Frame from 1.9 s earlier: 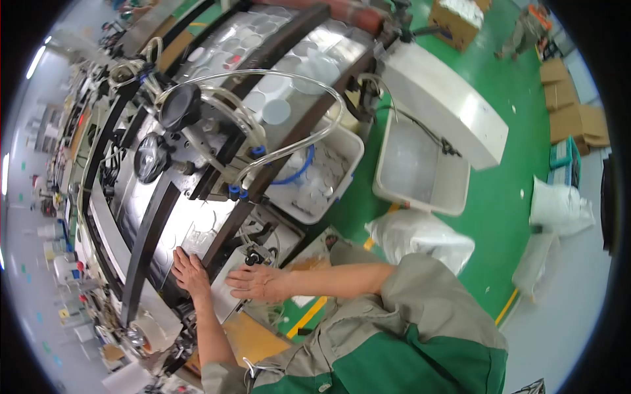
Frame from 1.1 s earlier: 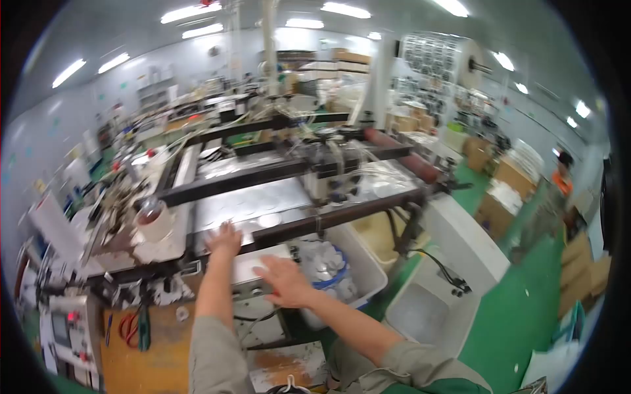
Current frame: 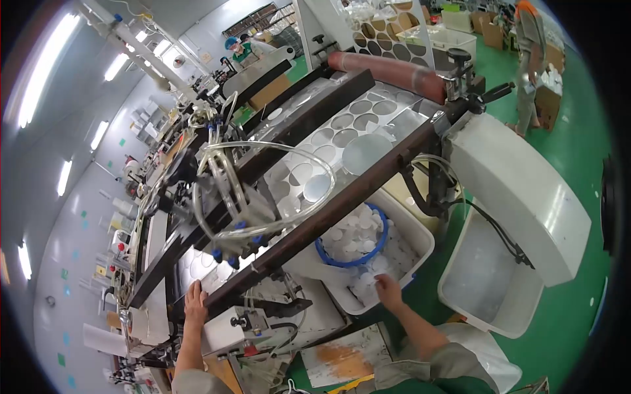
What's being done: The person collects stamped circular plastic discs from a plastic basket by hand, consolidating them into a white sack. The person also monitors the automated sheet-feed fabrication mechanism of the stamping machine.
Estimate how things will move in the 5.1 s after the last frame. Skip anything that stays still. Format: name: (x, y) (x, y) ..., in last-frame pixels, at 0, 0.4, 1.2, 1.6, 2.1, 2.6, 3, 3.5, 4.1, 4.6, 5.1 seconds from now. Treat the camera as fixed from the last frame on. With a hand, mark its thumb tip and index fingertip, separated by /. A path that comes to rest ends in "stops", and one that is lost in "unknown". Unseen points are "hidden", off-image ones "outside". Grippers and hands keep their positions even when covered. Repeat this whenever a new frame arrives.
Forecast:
blue plastic basket: (352, 234) (352, 234) (357, 233) (368, 244) (371, 247) (374, 255) (396, 280) (407, 302) (421, 352) outside outside
white sack: (483, 357) (483, 357) (483, 357) (483, 357) (483, 357) (483, 357) (483, 357) (483, 357) (483, 357) (483, 357) (472, 367)
pile of white plastic discs: (352, 233) (352, 233) (356, 232) (366, 242) (369, 245) (373, 253) (395, 277) (406, 299) (420, 343) outside outside
right hand: (378, 283)/(376, 278) (382, 265)/(382, 265) (367, 251)/(376, 255) (378, 268)/(385, 264) (386, 275)/(389, 274) (403, 301)/(404, 298) (420, 327)/(421, 323) (430, 342)/(433, 338) (432, 392)/(436, 383) unknown

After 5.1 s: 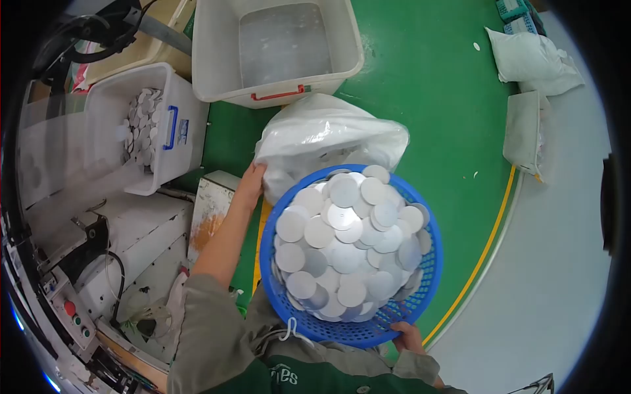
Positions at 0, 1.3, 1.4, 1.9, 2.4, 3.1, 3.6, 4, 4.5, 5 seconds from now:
blue plastic basket: (351, 256) (325, 239) (328, 241) (377, 238) (382, 210) (381, 198) (401, 193) (305, 160) (139, 112) (131, 130)
white sack: (330, 143) (302, 150) (303, 152) (297, 167) (292, 155) (290, 143) (285, 150) (257, 158) (235, 165) (264, 158)
pile of white plastic discs: (350, 244) (309, 226) (311, 227) (345, 236) (340, 204) hidden hidden hidden hidden hidden
left hand: (265, 163)/(267, 157) (238, 205)/(241, 197) (239, 210)/(241, 199) (261, 239)/(264, 233) (262, 220)/(266, 216) (252, 207)/(258, 199) (245, 194)/(252, 188) (260, 187)/(259, 178) (270, 201)/(267, 191) unknown
right hand: (393, 326)/(396, 304) (384, 180)/(381, 172) (385, 183)/(383, 175) (405, 155)/(396, 148) (395, 128)/(389, 121) (422, 115)/(418, 113) (477, 169)/(481, 172) (407, 161)/(386, 148) (115, 122)/(119, 98) unknown

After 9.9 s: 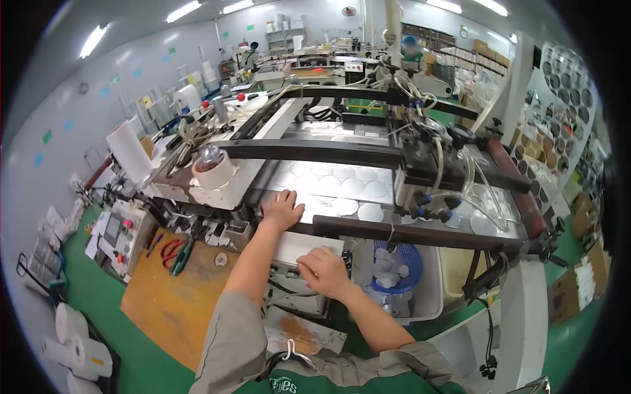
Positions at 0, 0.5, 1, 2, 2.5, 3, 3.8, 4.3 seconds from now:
left hand: (302, 207)/(294, 192) (304, 206)/(295, 192) (305, 207)/(295, 192) (302, 207)/(294, 192) (290, 209)/(293, 201) (284, 206)/(287, 198) (301, 210)/(294, 192) (303, 207)/(294, 191)
right hand: (302, 265)/(303, 264) (301, 264)/(300, 261) (304, 263)/(302, 261) (304, 263)/(305, 261) (308, 269)/(313, 269) (310, 272)/(315, 271) (307, 265)/(309, 264) (304, 263)/(304, 261)

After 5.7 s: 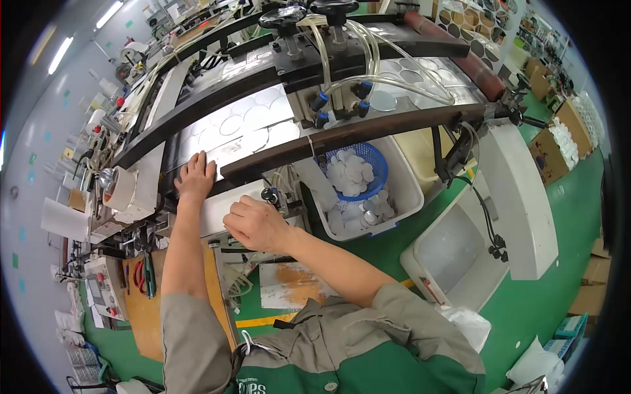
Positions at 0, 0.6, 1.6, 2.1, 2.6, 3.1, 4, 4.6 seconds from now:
left hand: (213, 168)/(203, 154) (214, 168)/(203, 155) (199, 174)/(199, 167) (204, 158)/(203, 149) (187, 162)/(186, 150) (198, 176)/(198, 167) (213, 164)/(201, 153) (214, 164)/(202, 152)
right hand: (232, 227)/(239, 226) (230, 227)/(234, 226) (361, 217)/(360, 216) (366, 195)/(376, 195) (349, 194)/(362, 193) (363, 219)/(360, 220) (205, 222)/(200, 214) (206, 220)/(203, 215)

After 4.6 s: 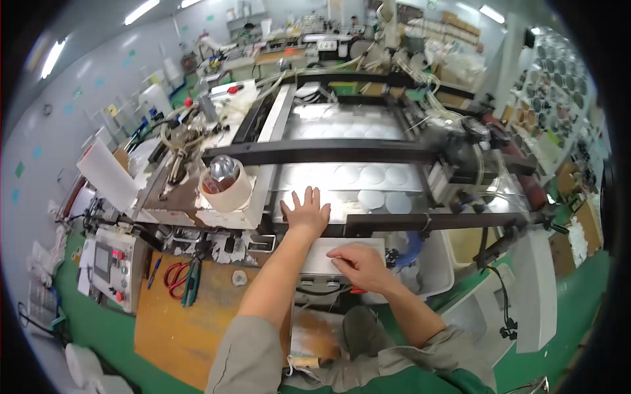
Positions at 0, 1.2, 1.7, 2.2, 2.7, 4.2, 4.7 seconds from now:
right hand: (335, 261)/(332, 255) (334, 262)/(328, 254) (335, 263)/(328, 254) (336, 262)/(329, 253) (334, 265)/(328, 257) (352, 282)/(329, 262) (350, 277)/(332, 253)

